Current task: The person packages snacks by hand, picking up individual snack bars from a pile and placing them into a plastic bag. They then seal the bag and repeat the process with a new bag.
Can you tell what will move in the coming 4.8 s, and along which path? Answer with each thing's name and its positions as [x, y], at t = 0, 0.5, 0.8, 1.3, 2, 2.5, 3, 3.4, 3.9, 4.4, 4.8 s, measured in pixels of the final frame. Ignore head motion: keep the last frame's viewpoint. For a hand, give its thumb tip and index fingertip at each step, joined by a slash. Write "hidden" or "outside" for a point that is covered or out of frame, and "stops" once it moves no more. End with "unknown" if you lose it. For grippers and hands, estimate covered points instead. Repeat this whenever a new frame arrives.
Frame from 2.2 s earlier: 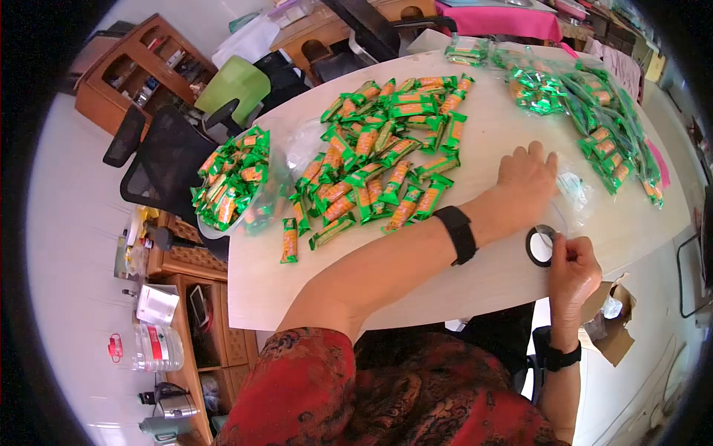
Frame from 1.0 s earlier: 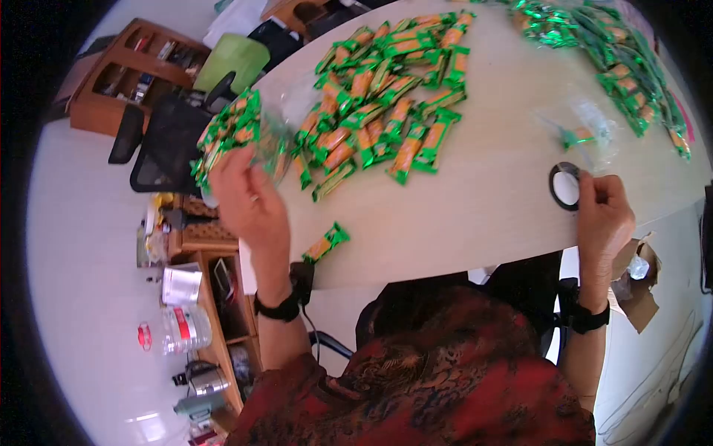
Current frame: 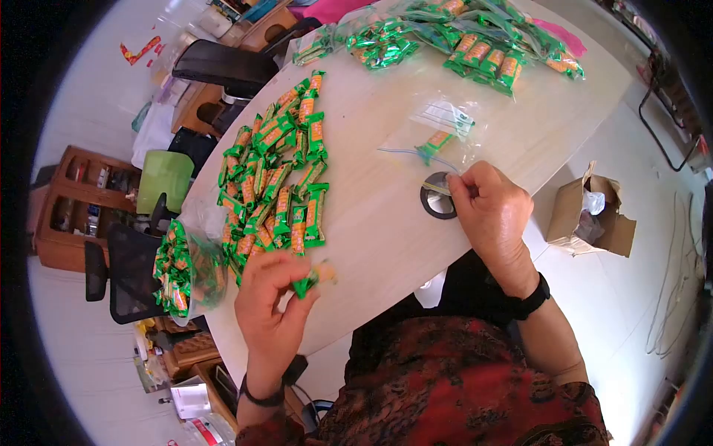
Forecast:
clear zip bag: [440, 136] [440, 135] [445, 132] [445, 130] [467, 133] [447, 129] [425, 127] [425, 126] [435, 119] stops
green and orange snack bar: [315, 278] [431, 181] [436, 166] [455, 145] hidden hidden hidden hidden hidden hidden hidden
green and orange snack bar: [315, 133] [315, 133] [315, 133] [315, 133] [315, 133] [315, 133] [328, 115] [367, 161] [443, 140] [451, 135] [452, 134]
green and orange snack bar: [311, 176] [311, 176] [311, 176] [311, 176] [311, 176] [311, 176] [311, 176] [311, 176] [311, 176] [315, 164] [320, 152]
left hand: [316, 289]/[304, 265] [407, 206]/[408, 188] [406, 193]/[416, 178] [424, 183]/[431, 177] [450, 146]/[476, 129] [433, 127]/[447, 91] [320, 126]/[321, 121] [338, 174]/[345, 147] [434, 170]/[440, 156] [346, 142]/[344, 140] [323, 163]/[320, 143]

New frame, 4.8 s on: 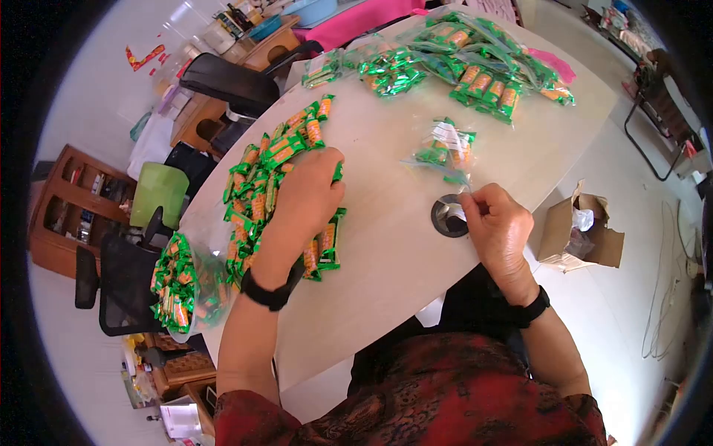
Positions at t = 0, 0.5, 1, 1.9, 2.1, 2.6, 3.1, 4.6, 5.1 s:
clear zip bag: [446, 151] [448, 150] [457, 147] [470, 150] [479, 147] [469, 160] [462, 166] [431, 164] [433, 162]
green and orange snack bar: [336, 173] [446, 204] [474, 183] [484, 176] [489, 167] [479, 169] hidden hidden hidden
green and orange snack bar: [329, 240] [329, 240] [329, 240] [329, 240] hidden hidden hidden [354, 213] [442, 196]
left hand: [338, 183]/[337, 164] [422, 221]/[440, 200] [452, 207]/[463, 202] [449, 209]/[479, 180] [458, 202]/[496, 174] [454, 194]/[477, 150] [454, 187]/[477, 154] [345, 227]/[352, 204] [436, 237]/[445, 220]
right hand: [465, 196]/[478, 203] [465, 196]/[478, 199] [476, 195]/[484, 197] [475, 208]/[480, 203] [476, 207]/[485, 204] [480, 205]/[489, 203] [481, 197]/[491, 196] [477, 199]/[480, 199] [475, 200]/[481, 201]

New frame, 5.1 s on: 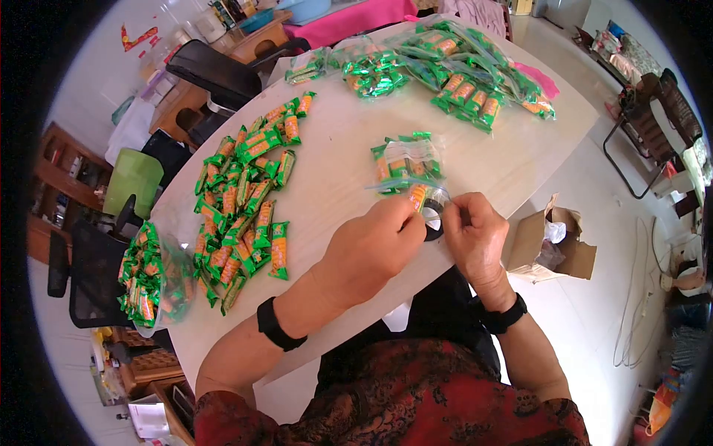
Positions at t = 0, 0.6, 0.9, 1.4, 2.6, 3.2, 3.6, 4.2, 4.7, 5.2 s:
clear zip bag: [409, 165] [421, 157] [416, 155] [408, 158] [422, 150] [417, 148] [418, 149] [427, 147] [438, 143] [428, 149]
green and orange snack bar: [278, 250] [278, 250] [278, 250] [278, 250] [413, 156] hidden hidden hidden hidden hidden
green and orange snack bar: [285, 167] [285, 167] [285, 167] [285, 167] [285, 167] [299, 161] [309, 157] [434, 177] [444, 152] hidden
left hand: [408, 239]/[418, 222] [395, 176]/[397, 161] [390, 165]/[392, 153] [277, 218]/[280, 189] [403, 189]/[407, 179] [304, 141]/[305, 138] [308, 162]/[311, 139] [412, 206]/[418, 189] [434, 175]/[435, 171] [369, 154]/[363, 141]

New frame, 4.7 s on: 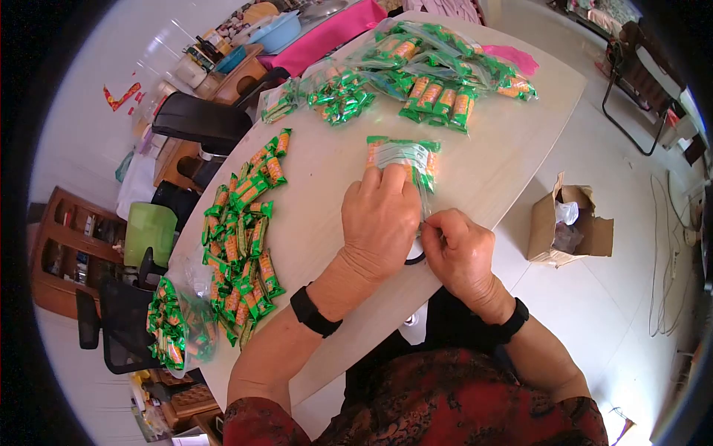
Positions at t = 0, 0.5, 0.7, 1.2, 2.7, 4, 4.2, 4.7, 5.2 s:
clear zip bag: [403, 163] [410, 166] [411, 164] [405, 167] [408, 166] [420, 162] [412, 173] [422, 203] [453, 223]
green and orange snack bar: [251, 191] [251, 191] [252, 187] [257, 176] [421, 185] hidden hidden hidden hidden
left hand: [405, 198]/[404, 194] [342, 187]/[333, 175] [258, 180]/[256, 174] [264, 172]/[263, 166] [425, 215]/[436, 195] [341, 193]/[345, 175] [326, 188]/[330, 174] [315, 215]/[318, 195] [364, 230]/[352, 235]
right hand: [426, 226]/[434, 227] [430, 225]/[434, 224] [430, 223]/[434, 225] [430, 221]/[436, 222] [435, 219]/[443, 213] [437, 182]/[436, 161] [432, 172]/[436, 154] [434, 180]/[447, 179] [476, 200]/[489, 200]

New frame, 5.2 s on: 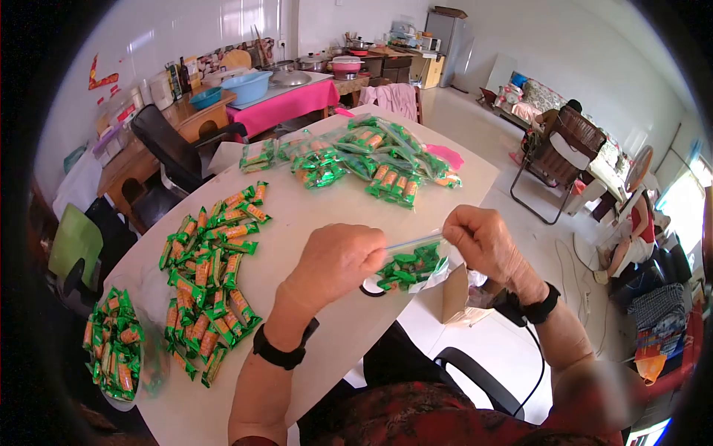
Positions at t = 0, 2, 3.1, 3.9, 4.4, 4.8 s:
clear zip bag: [410, 264] [433, 188] stops
clear zip bag: hidden hidden [139, 286] [238, 250] [319, 264] [333, 274]
left hand: [377, 250]/[366, 254] [220, 405]/[184, 363] [166, 291]/[158, 291] [214, 247]/[195, 229] [295, 275]/[270, 230] [295, 275]/[292, 264]
right hand: [445, 231]/[450, 233] [355, 256]/[350, 252] [359, 260]/[353, 250] [349, 263]/[346, 246] [354, 242]/[341, 248] [364, 233]/[353, 239]

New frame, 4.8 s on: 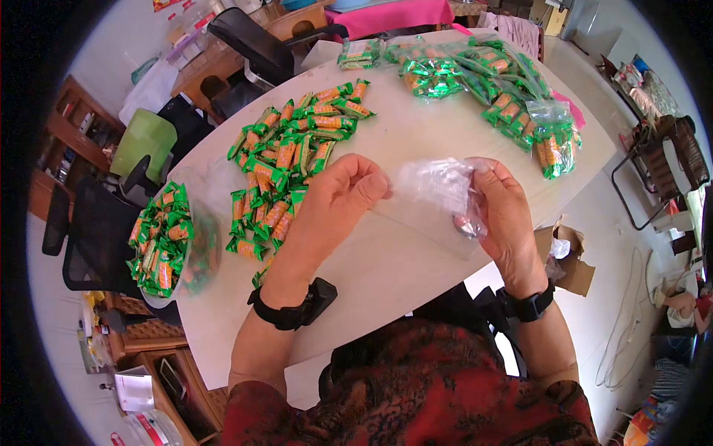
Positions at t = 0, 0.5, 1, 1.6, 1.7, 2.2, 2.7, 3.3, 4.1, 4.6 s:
clear zip bag: [432, 201] [413, 196] [407, 191] [426, 195] [432, 192] [441, 195] [428, 207] [434, 214] [435, 191] [432, 196]
left hand: [387, 190]/[386, 176] [386, 190]/[384, 189] [409, 206]/[405, 193] [418, 222]/[416, 211] [420, 229]/[415, 212] [411, 224]/[415, 215] [383, 201]/[385, 196] [405, 223]/[399, 224] [400, 224]/[391, 199] [261, 299]/[252, 294]
right hand: [480, 163]/[465, 165] [492, 170]/[508, 154] [404, 228]/[413, 226] [406, 227]/[408, 230] [418, 219]/[415, 225] [429, 216]/[425, 221] [435, 221]/[437, 226] [445, 224]/[443, 203] [475, 212]/[473, 198] [469, 212]/[468, 204]

